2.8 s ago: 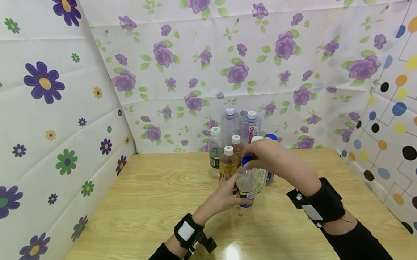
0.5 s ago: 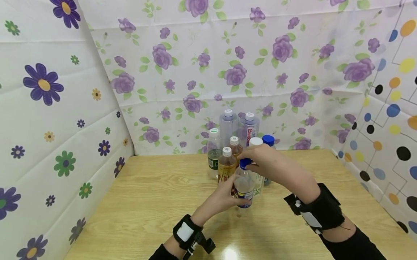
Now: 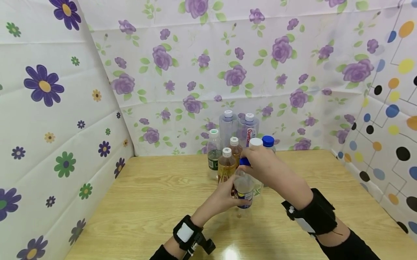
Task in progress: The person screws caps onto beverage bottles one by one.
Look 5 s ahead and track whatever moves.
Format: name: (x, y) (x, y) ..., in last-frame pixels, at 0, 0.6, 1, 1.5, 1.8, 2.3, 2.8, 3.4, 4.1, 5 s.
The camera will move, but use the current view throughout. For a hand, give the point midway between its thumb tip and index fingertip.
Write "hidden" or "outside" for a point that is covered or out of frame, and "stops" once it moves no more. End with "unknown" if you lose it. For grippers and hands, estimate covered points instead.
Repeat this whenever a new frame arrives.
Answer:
small clear bottle with blue and yellow label: (244, 188) (244, 188) (244, 188) (243, 188) (244, 189) (244, 189) (243, 189) (244, 189) (235, 181) hidden
blue bottle cap: (244, 162) (244, 163) (245, 165) (245, 163) (245, 165) (245, 165) (245, 166) (245, 165) (236, 157) hidden
left hand: (244, 185) (245, 185) (244, 184) (244, 185) (243, 184) (244, 185) (245, 185) (245, 185) (237, 181) unknown
right hand: (238, 166) (240, 166) (239, 165) (238, 165) (240, 165) (237, 167) (240, 168) (241, 167) (246, 171) unknown

